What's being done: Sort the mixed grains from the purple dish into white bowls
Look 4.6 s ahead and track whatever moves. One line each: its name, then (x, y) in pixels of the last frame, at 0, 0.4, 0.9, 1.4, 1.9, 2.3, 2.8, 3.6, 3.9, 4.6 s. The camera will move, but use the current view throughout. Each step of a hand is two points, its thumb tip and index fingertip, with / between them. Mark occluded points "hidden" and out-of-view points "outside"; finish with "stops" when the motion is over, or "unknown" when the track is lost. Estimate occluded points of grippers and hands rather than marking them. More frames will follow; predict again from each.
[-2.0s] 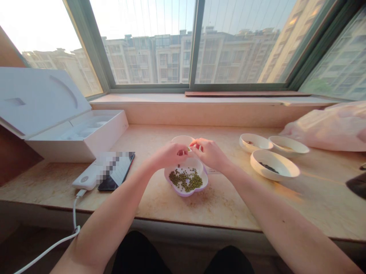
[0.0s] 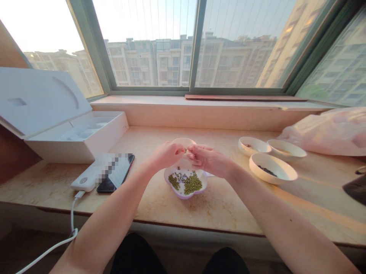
green mung bean: hidden hidden hidden hidden hidden hidden hidden (177, 167) (183, 155) (193, 147)
left hand: (180, 153)/(181, 159) (192, 185)/(195, 181) (190, 181)/(191, 186) (194, 181)/(192, 185) (195, 143)/(187, 151) (191, 139)/(187, 149) (190, 139)/(184, 150) (181, 143)/(181, 146) (180, 142)/(181, 147) (195, 185)/(188, 181)
right hand: (192, 146)/(192, 155) (194, 144)/(193, 152) (187, 143)/(190, 146) (193, 147)/(192, 150) (192, 149)/(191, 153) (176, 187)/(173, 178) (179, 182)/(178, 183) (174, 169)/(182, 174) (186, 153)/(191, 164) (199, 147)/(198, 155)

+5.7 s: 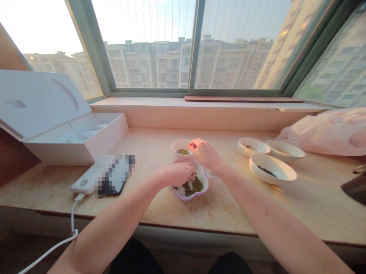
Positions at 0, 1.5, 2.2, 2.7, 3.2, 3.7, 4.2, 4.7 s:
green mung bean: hidden (185, 138) (182, 146) hidden hidden hidden hidden hidden
green mung bean: hidden hidden hidden (177, 172) (191, 149) (195, 146) (191, 143) (187, 147)
left hand: (195, 178)/(187, 181) (191, 139)/(186, 147) (182, 145)/(182, 149) (180, 144)/(181, 146) (190, 160)/(190, 164) (194, 185)/(193, 179) (193, 184)/(194, 182) (189, 179)/(187, 183)
right hand: (190, 146)/(189, 151) (178, 187)/(173, 183) (180, 183)/(177, 186) (176, 174)/(179, 179) (195, 149)/(193, 156) (199, 147)/(195, 153) (192, 144)/(190, 147) (188, 148)/(187, 149)

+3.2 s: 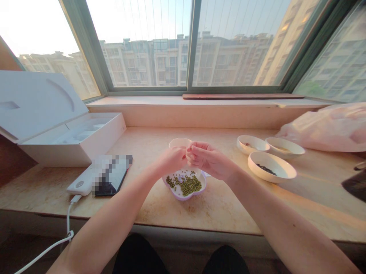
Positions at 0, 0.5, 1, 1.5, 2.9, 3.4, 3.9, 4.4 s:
left hand: (188, 159)/(188, 164) (193, 185)/(192, 178) (191, 183)/(193, 181) (188, 179)/(186, 183) (186, 142)/(179, 146) (192, 143)/(185, 147) (189, 141)/(184, 148) (180, 148)/(181, 152)
right hand: (191, 148)/(191, 156) (195, 146)/(193, 152) (189, 142)/(187, 146) (186, 147)/(185, 148) (176, 182)/(173, 179) (176, 186)/(175, 182) (175, 182)/(181, 185) (174, 179)/(179, 180)

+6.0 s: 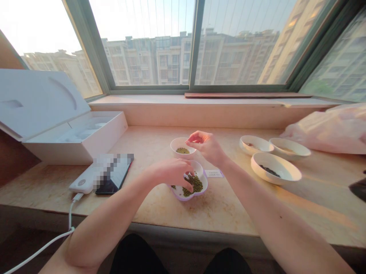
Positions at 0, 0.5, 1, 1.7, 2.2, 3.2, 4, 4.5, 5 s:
green mung bean: hidden hidden hidden hidden hidden (174, 180) (187, 149) (191, 146) (183, 145)
left hand: (193, 191)/(192, 181) (190, 183)/(191, 184) (192, 174)/(190, 180) (191, 145)/(182, 149) (189, 140)/(181, 146) (180, 145)/(179, 149) (182, 152)/(183, 157) (189, 193)/(195, 181) (188, 183)/(190, 185)
right hand: (184, 143)/(189, 143) (189, 147)/(183, 146) (188, 146)/(184, 146) (175, 181)/(173, 174) (175, 192)/(170, 180) (175, 183)/(176, 184) (185, 153)/(190, 150) (194, 149)/(196, 145) (182, 147)/(187, 146)

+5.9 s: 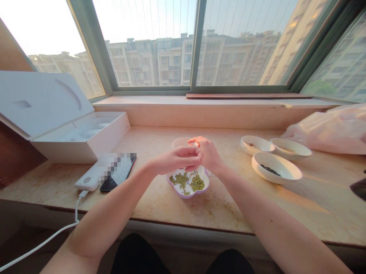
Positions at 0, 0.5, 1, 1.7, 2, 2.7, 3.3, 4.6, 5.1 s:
green mung bean: (198, 158) (187, 141) (187, 141) hidden hidden hidden hidden hidden hidden
green mung bean: hidden hidden hidden hidden (176, 174) (197, 144) (192, 141) hidden hidden
green mung bean: hidden hidden hidden hidden hidden hidden hidden (187, 149) (179, 143)
left hand: (205, 163)/(196, 165) (191, 144)/(185, 149) (193, 145)/(186, 150) (182, 144)/(182, 148) (181, 144)/(183, 146) (190, 155)/(190, 162) (195, 186)/(198, 179) (193, 152)/(185, 155) (181, 142)/(177, 151)
right hand: (191, 148)/(187, 145) (174, 182)/(173, 173) (177, 182)/(174, 180) (178, 180)/(179, 181) (178, 175)/(181, 178) (194, 141)/(199, 146) (192, 141)/(195, 145) (181, 165)/(180, 165) (177, 179)/(174, 176)

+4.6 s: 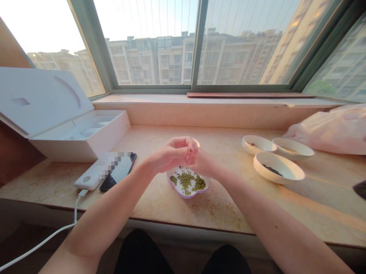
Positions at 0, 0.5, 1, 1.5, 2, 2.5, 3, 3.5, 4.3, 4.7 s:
green mung bean: (189, 148) (180, 142) (189, 139) (186, 143) hidden hidden hidden hidden hidden hidden
green mung bean: hidden hidden hidden hidden (176, 167) (181, 159) (193, 150) (188, 141) hidden hidden
left hand: (196, 152)/(186, 154) (184, 141)/(178, 150) (194, 142)/(188, 147) (186, 143)/(186, 146) (182, 144)/(183, 150) (183, 149)/(184, 150) (182, 147)/(184, 151) (180, 143)/(183, 141) (136, 132)/(133, 134) (103, 143)/(101, 142)
right hand: (182, 164)/(180, 164) (177, 178)/(174, 176) (177, 182)/(175, 181) (178, 174)/(180, 175) (179, 168)/(176, 172) (179, 162)/(181, 159) (195, 154)/(199, 151) (186, 141)/(188, 142) (128, 173)/(141, 175) (117, 187)/(130, 181)

